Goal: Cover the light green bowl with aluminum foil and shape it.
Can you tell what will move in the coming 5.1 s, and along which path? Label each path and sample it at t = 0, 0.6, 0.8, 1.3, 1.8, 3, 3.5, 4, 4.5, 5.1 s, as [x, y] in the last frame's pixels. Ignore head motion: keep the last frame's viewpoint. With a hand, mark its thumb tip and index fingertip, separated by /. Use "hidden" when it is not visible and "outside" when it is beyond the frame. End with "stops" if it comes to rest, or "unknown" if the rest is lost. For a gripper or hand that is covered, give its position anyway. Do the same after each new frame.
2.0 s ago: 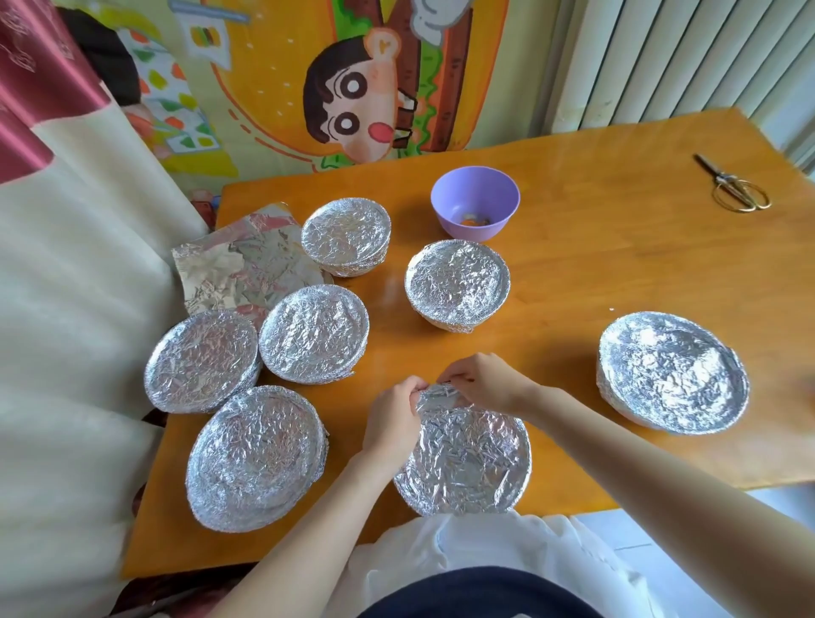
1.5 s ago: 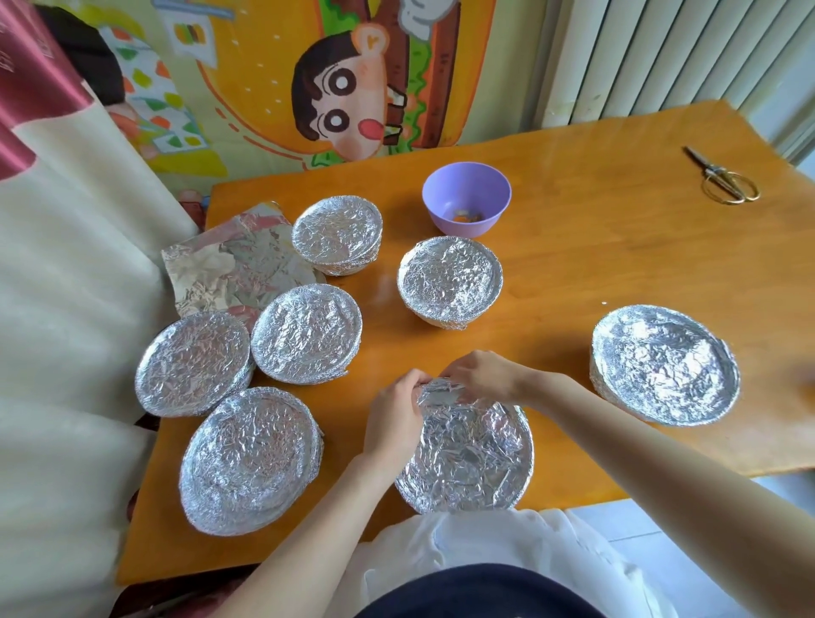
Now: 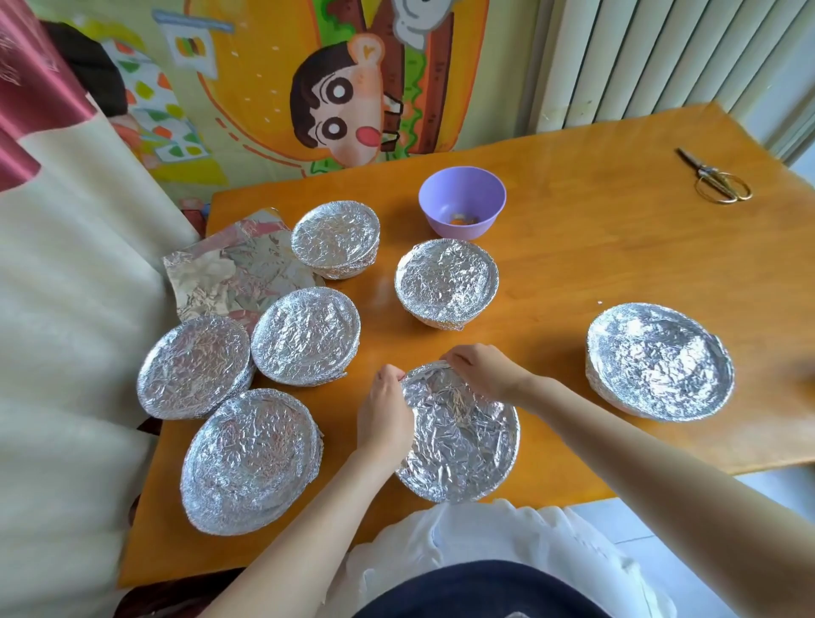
foil-covered bowl: [456, 433] [460, 450] [459, 447] [468, 451] [462, 451] [452, 448] [448, 443] [444, 441] [450, 449] [453, 453]
left hand: [389, 393]/[398, 366] [418, 383]/[425, 376] [415, 380]/[423, 376] [427, 385]/[437, 384] [416, 387]/[424, 381] [402, 387]/[405, 376] [388, 386]/[395, 378] [398, 380]/[406, 366] [406, 383]/[417, 372] [408, 386]/[422, 377]
right hand: [452, 353]/[457, 372] [458, 368]/[445, 381] [439, 353]/[446, 380] [427, 343]/[433, 390] [439, 348]/[454, 392] [418, 353]/[446, 394] [455, 353]/[468, 387] [447, 362]/[452, 383] [423, 357]/[454, 394] [419, 356]/[455, 396]

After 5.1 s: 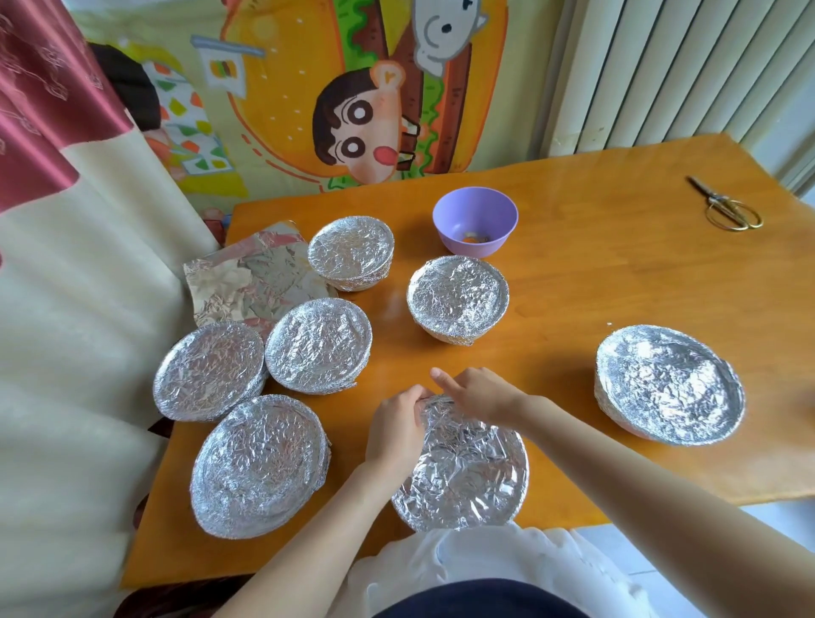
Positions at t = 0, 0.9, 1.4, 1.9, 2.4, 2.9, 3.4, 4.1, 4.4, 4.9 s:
foil-covered bowl: [460, 466] [452, 458] [451, 454] [457, 460] [463, 460] [465, 462] [457, 450] [459, 462] [466, 460] [476, 464]
left hand: [417, 398]/[431, 389] [407, 392]/[419, 384] [405, 398]/[409, 384] [406, 398]/[418, 387] [416, 394]/[430, 382] [416, 400]/[430, 391] [394, 410]/[401, 386] [423, 392]/[436, 385] [434, 386]/[448, 380] [447, 393]/[462, 390]
right hand: [429, 369]/[463, 410] [454, 361]/[458, 389] [453, 372]/[472, 397] [439, 378]/[467, 405] [439, 363]/[460, 408] [449, 349]/[448, 404] [456, 370]/[457, 393] [450, 361]/[444, 398] [455, 350]/[441, 396] [450, 345]/[449, 408]

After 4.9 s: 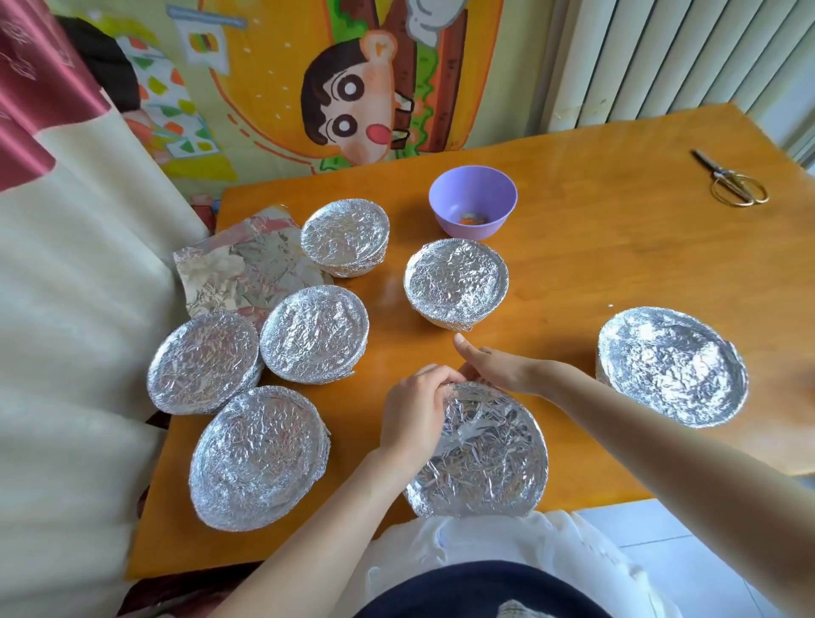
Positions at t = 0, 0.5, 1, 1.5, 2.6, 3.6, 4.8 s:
foil-covered bowl: [478, 452] [471, 447] [460, 445] [439, 432] [454, 454] [447, 445] [426, 417]
left hand: [446, 381]/[462, 378] [437, 378]/[453, 375] [418, 378]/[434, 370] [385, 375]/[397, 364] [414, 389]/[431, 373] [404, 386]/[418, 368] [361, 380]/[366, 364]
right hand: [449, 333]/[449, 396] [449, 328]/[436, 392] [467, 323]/[434, 380] [451, 335]/[437, 361] [432, 358]/[443, 392] [461, 344]/[438, 386] [461, 355]/[465, 382]

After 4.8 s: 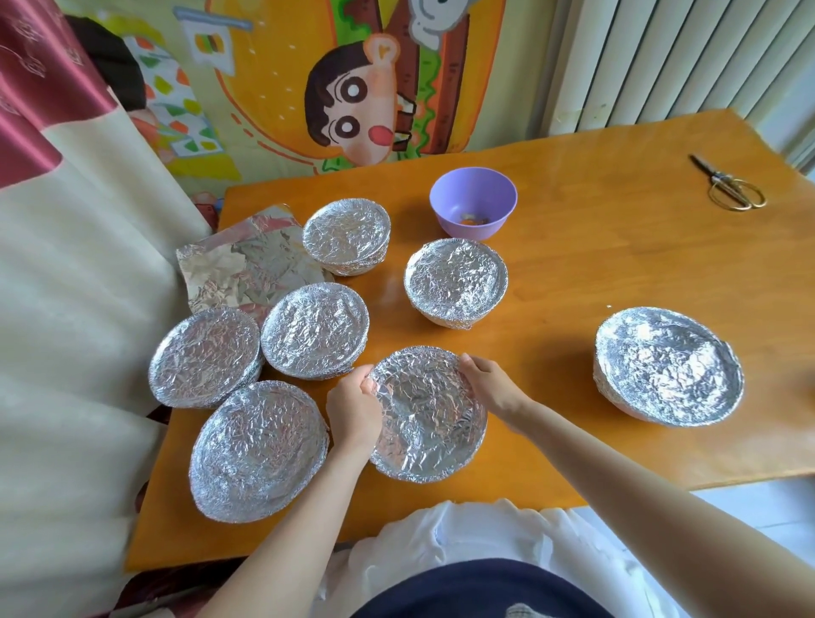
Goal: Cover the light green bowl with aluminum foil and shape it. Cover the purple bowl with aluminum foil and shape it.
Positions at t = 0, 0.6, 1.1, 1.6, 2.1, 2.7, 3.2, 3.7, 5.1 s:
aluminum foil sheet: [250, 261] [250, 261] [250, 261] [250, 261] [250, 261] [250, 261] [250, 261] [244, 267] [352, 181]
left hand: [360, 376]/[365, 361] [359, 374]/[363, 358] [356, 378]/[363, 365] [366, 377]/[365, 368] [295, 359]/[305, 336] [176, 349]/[175, 319] [181, 312]/[180, 314] [196, 289]/[184, 296] [383, 182]/[385, 188]
right hand: [459, 352]/[463, 378] [469, 345]/[470, 363] [468, 354]/[459, 375] [465, 352]/[459, 372] [373, 297]/[367, 279] [264, 294]/[277, 281] [262, 295]/[267, 286] [268, 295]/[272, 288] [477, 227]/[468, 211]

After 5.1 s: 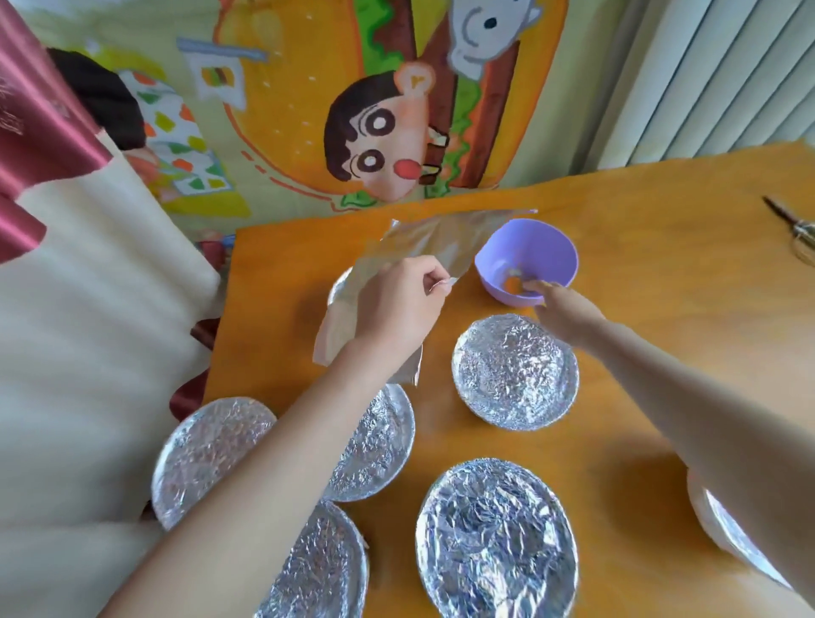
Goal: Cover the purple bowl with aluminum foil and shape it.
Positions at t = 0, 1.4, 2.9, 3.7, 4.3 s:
purple plastic bowl: [526, 262] [578, 308] [466, 527] hidden hidden
aluminum foil sheet: [401, 270] [491, 317] [437, 499] [451, 590] [499, 556]
left hand: [444, 279]/[447, 287] [467, 355]/[466, 362] [382, 553]/[377, 549] outside [405, 552]/[366, 507]
right hand: [539, 304]/[525, 280] [638, 374]/[650, 375] outside outside/[564, 616] [609, 522]/[606, 530]

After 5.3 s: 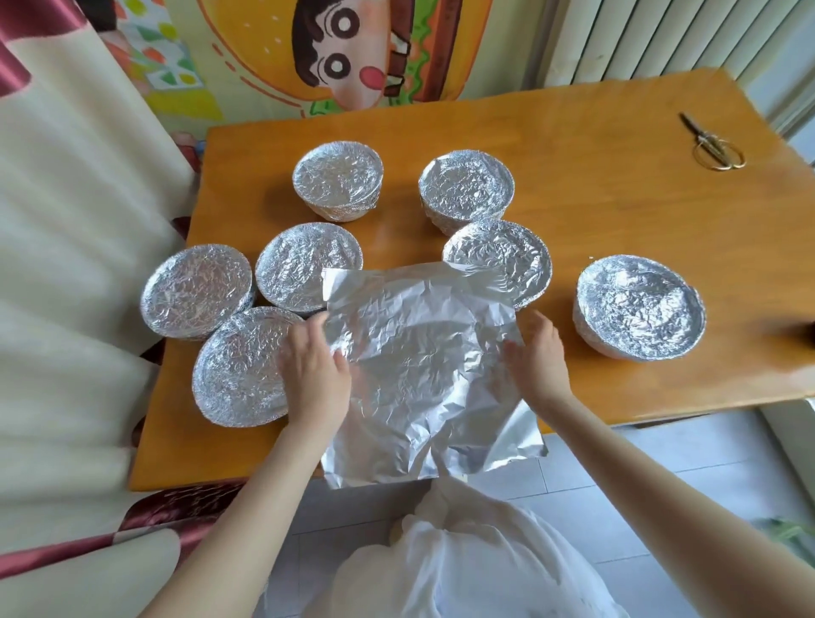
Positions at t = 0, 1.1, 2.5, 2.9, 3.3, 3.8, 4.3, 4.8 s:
aluminum foil sheet: [427, 372] [420, 366] [418, 390] [422, 391] [425, 398] [431, 398] [428, 398] [421, 397]
left hand: [335, 346]/[322, 312] [382, 335]/[381, 294] [351, 358]/[365, 340] [352, 352]/[345, 326] [434, 408]/[430, 367] [424, 445]/[440, 422] [408, 389]/[416, 359] [365, 361]/[371, 322]
right hand: [508, 343]/[516, 329] [432, 341]/[441, 304] [465, 358]/[455, 340] [465, 349]/[462, 325] [416, 320]/[396, 296] [417, 320]/[411, 321] [422, 327]/[412, 302] [454, 355]/[455, 328]

